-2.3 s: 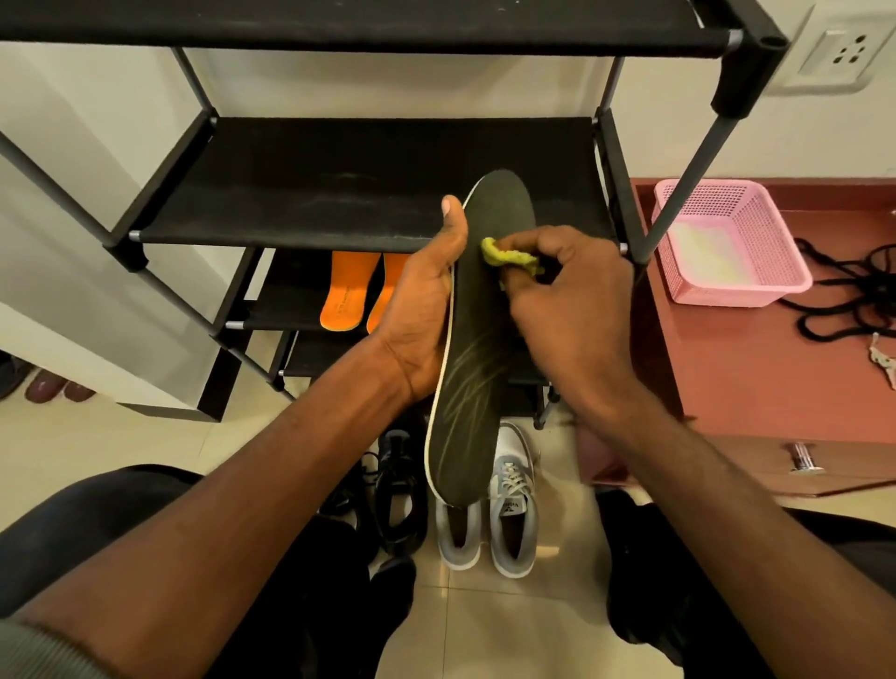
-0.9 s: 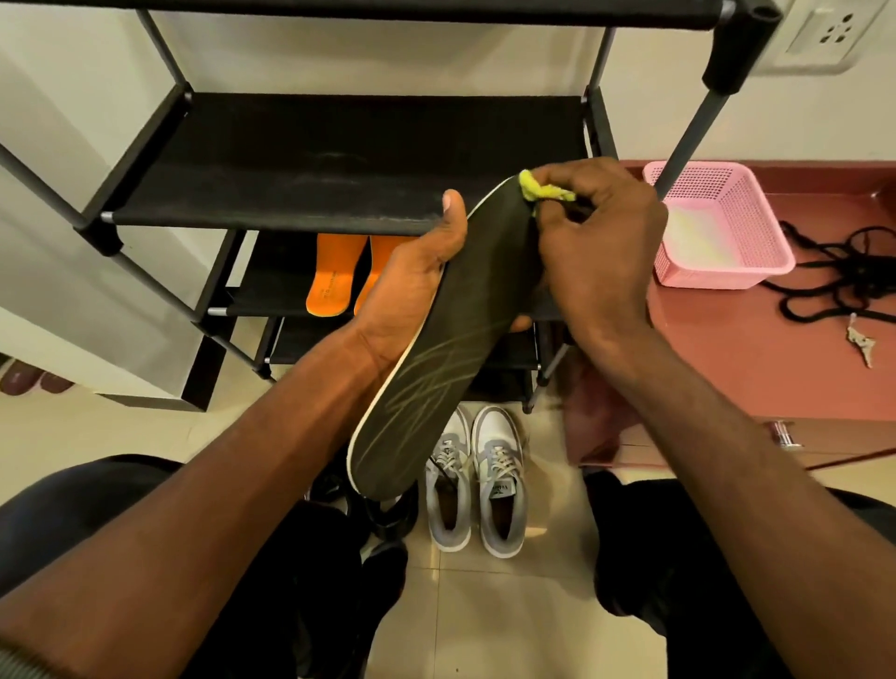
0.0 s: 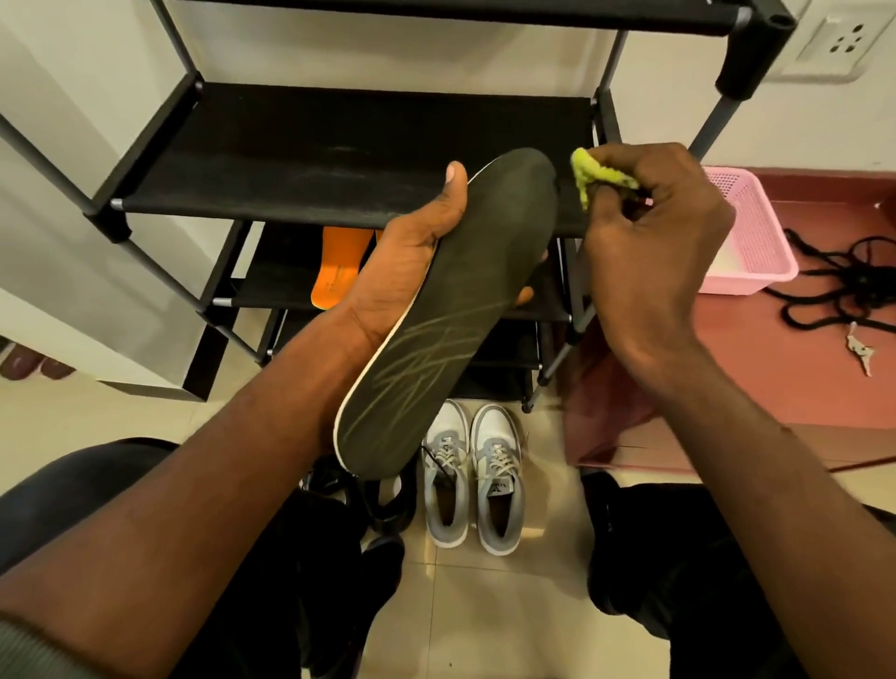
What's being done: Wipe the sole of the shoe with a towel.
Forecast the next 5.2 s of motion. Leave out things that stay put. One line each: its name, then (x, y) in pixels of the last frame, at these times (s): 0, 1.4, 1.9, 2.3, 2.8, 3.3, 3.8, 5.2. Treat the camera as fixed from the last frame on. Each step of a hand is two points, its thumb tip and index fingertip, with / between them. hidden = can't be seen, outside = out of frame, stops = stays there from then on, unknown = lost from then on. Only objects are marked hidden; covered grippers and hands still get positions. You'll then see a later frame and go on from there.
dark green insole: (451, 311) (453, 350) (461, 322) (482, 275) (484, 252) (480, 224) (468, 234) (480, 247)
yellow cloth: (595, 172) (506, 223) (480, 273) (496, 253) (496, 226) (461, 272) (449, 298) (502, 205)
left hand: (461, 176)/(524, 209) (464, 225)/(529, 258) (442, 210)/(505, 253) (475, 217)/(539, 261) (455, 209)/(532, 239) (428, 188)/(489, 215) (423, 192)/(477, 202) (471, 215)/(495, 232)
right hand: (599, 179)/(593, 152) (510, 233)/(502, 204) (480, 275)/(478, 250) (496, 261)/(493, 231) (500, 232)/(496, 203) (461, 276)/(458, 249) (443, 305)/(439, 284) (511, 206)/(508, 184)

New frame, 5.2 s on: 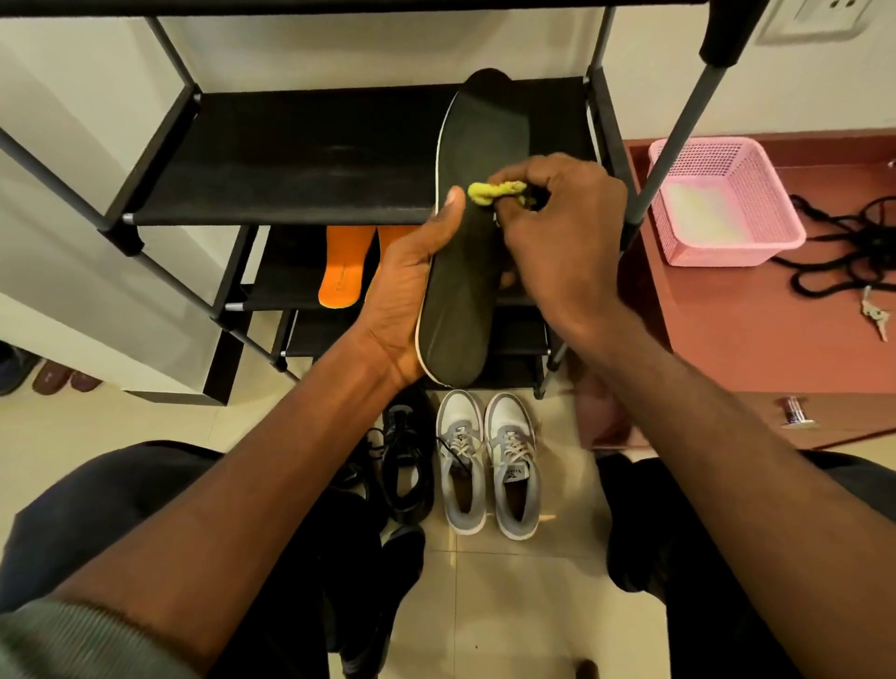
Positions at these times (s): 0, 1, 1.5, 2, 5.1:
dark green insole: (473, 235) (466, 230) (462, 226) (464, 217) (462, 198)
yellow cloth: (493, 192) (507, 185) (478, 278) (464, 245) (441, 264)
left hand: (460, 203)/(488, 219) (432, 208)/(480, 217) (436, 195)/(484, 216) (428, 190)/(498, 210) (440, 192)/(460, 237)
right hand: (502, 192)/(497, 171) (515, 191)/(507, 168) (469, 281)/(465, 253) (465, 254)/(457, 230) (447, 269)/(437, 248)

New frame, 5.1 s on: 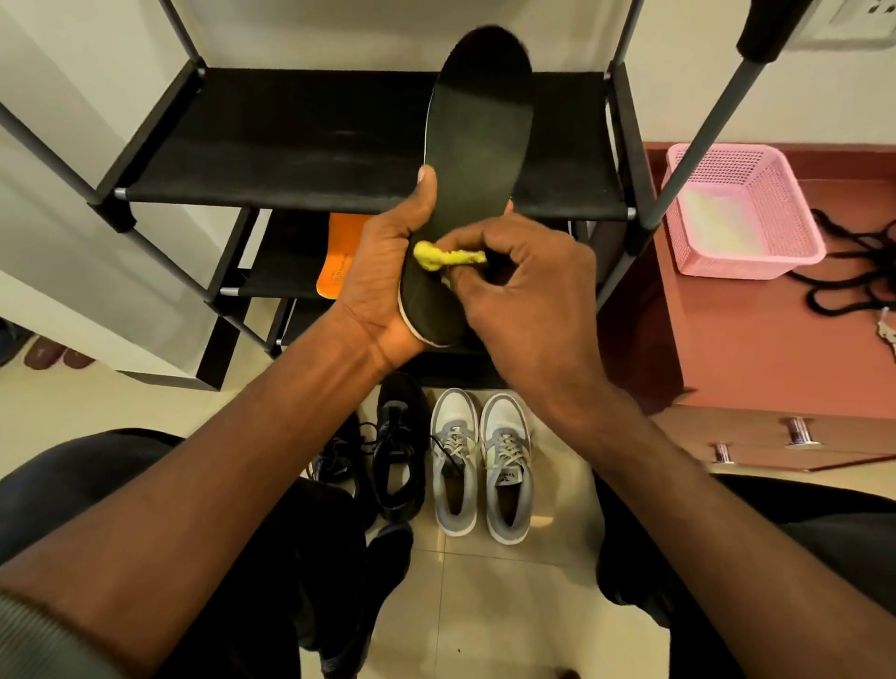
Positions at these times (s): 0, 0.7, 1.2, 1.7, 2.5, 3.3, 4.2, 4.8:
dark green insole: (470, 189) (458, 190) (477, 226) (453, 202) (516, 233) (460, 250) (446, 269) (466, 320)
yellow cloth: (444, 258) (440, 293) (503, 190) (437, 299) (502, 285) (430, 329) (442, 300) (502, 245)
left hand: (447, 180)/(466, 230) (410, 179)/(476, 207) (447, 215)/(499, 216) (412, 173)/(479, 203) (466, 214)/(542, 236) (418, 208)/(482, 227) (428, 198)/(507, 219) (441, 237)/(504, 250)
right hand: (450, 264)/(441, 240) (450, 305)/(433, 277) (511, 193)/(501, 169) (437, 306)/(423, 290) (501, 291)/(487, 270) (434, 341)/(424, 319) (447, 313)/(436, 279) (506, 257)/(494, 231)

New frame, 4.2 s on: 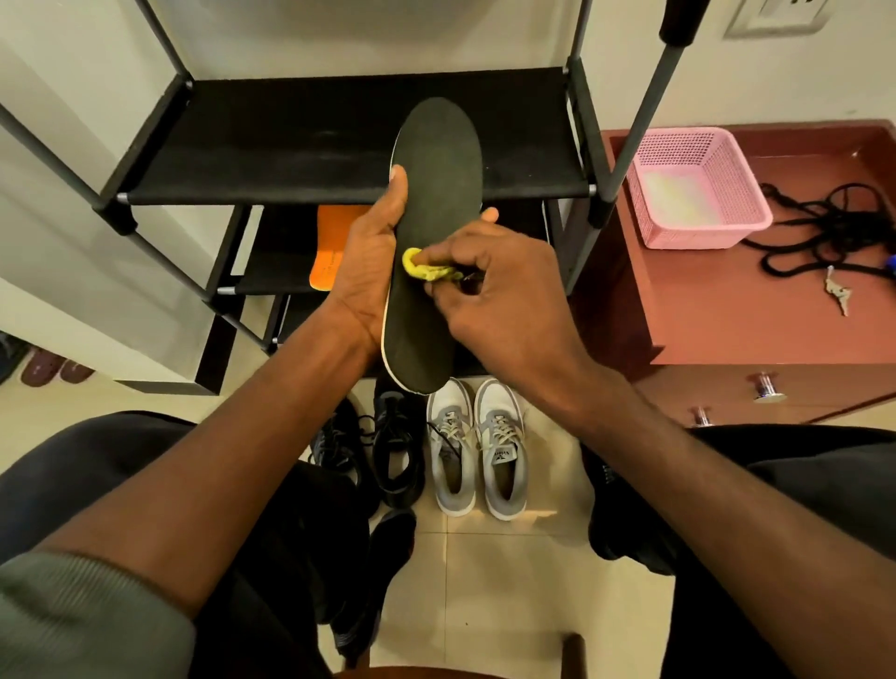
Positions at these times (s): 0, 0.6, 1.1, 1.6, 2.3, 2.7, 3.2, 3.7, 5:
dark green insole: (427, 241) (448, 287) (450, 306) (433, 291) (460, 336) (463, 323) (497, 274) (504, 233) (525, 212)
yellow cloth: (426, 267) (476, 219) (469, 207) (472, 236) (504, 356) (498, 342) (525, 272) (529, 268) (533, 259)
left hand: (407, 179)/(478, 193) (422, 214)/(477, 222) (429, 229)/(486, 247) (392, 230)/(436, 240) (447, 295)/(451, 313) (458, 287)/(460, 299) (477, 310)/(482, 316) (497, 271)/(490, 267) (537, 243)/(543, 242)
right hand: (430, 278)/(419, 250) (480, 230)/(469, 207) (476, 210)/(467, 186) (495, 246)/(468, 225) (496, 364)/(501, 352) (485, 351)/(488, 341) (513, 271)/(519, 268) (525, 265)/(533, 274) (544, 271)/(536, 245)

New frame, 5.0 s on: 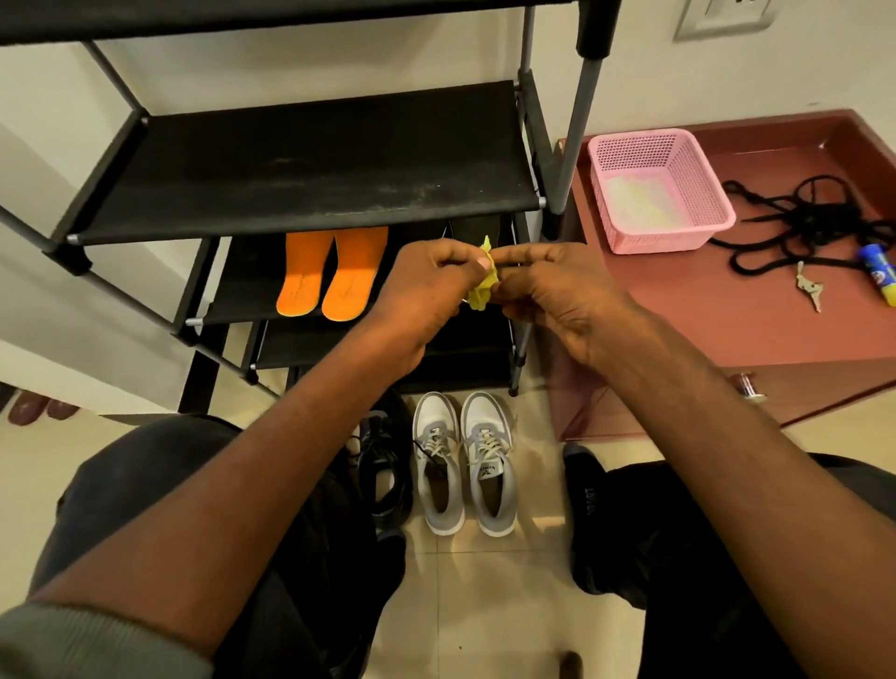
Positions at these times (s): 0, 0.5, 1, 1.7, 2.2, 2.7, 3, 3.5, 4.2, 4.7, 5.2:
yellow cloth: (483, 277) (480, 267) (470, 255) (491, 267) (492, 268) (501, 262) (514, 265) (586, 275) (676, 166) (645, 190) (652, 202)
left hand: (484, 261)/(492, 260) (467, 256)/(464, 254) (481, 272)/(461, 249) (462, 275)/(460, 244) (467, 254)/(468, 253) (470, 252)/(457, 262) (478, 208)/(478, 249) (557, 285)/(550, 271) (615, 216)/(624, 185) (621, 229)/(617, 194) (622, 242)/(619, 223)
right hand: (495, 289)/(486, 263) (462, 292)/(477, 253) (492, 261)/(481, 257) (499, 228)/(504, 247) (514, 253)/(515, 242) (529, 242)/(533, 237) (541, 235)/(540, 225) (623, 263)/(646, 247) (717, 183)/(710, 156) (679, 178)/(678, 178) (700, 207)/(685, 210)

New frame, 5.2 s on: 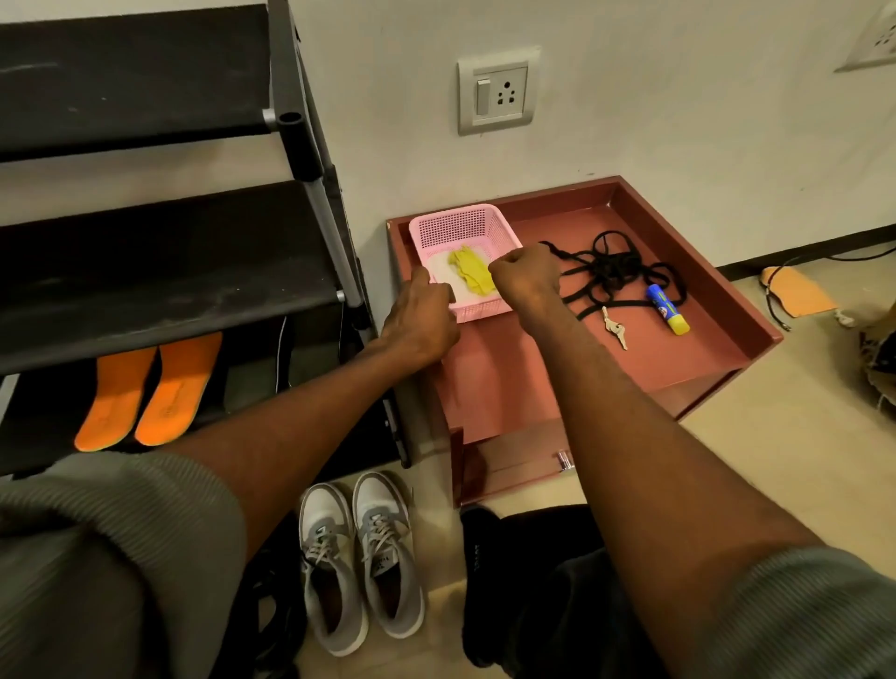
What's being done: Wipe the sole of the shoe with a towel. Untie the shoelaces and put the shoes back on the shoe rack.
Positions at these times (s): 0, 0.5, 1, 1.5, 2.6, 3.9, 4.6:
black lace-up shoe: (190, 614) (190, 614) (190, 614) (172, 615) outside (124, 356) (137, 354)
left hand: (446, 314)/(443, 295) (362, 387)/(368, 345) (175, 631)/(162, 634) (189, 656)/(136, 661) (79, 664)/(57, 645) outside (32, 336)/(39, 314)
right hand: (503, 275)/(494, 278) (422, 338)/(415, 338) (275, 575)/(266, 581) (204, 663)/(197, 646) (137, 652)/(127, 617) (106, 402)/(83, 324) (76, 406)/(68, 315)

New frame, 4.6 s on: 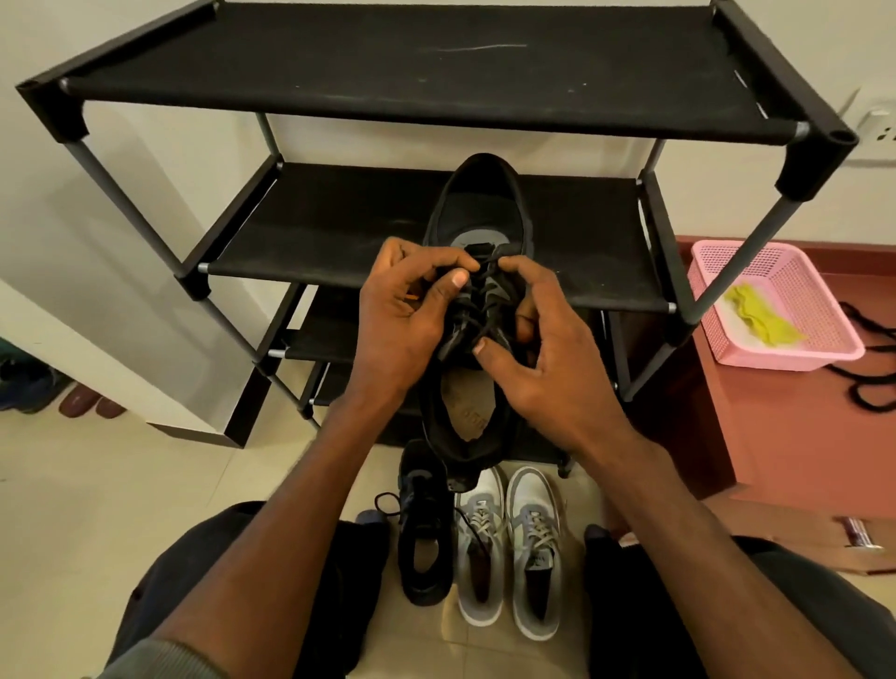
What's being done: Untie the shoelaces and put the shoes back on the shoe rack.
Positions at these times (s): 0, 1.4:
left hand: (457, 276)/(466, 259) (449, 292)/(459, 271)
right hand: (482, 346)/(501, 268) (512, 269)/(493, 268)

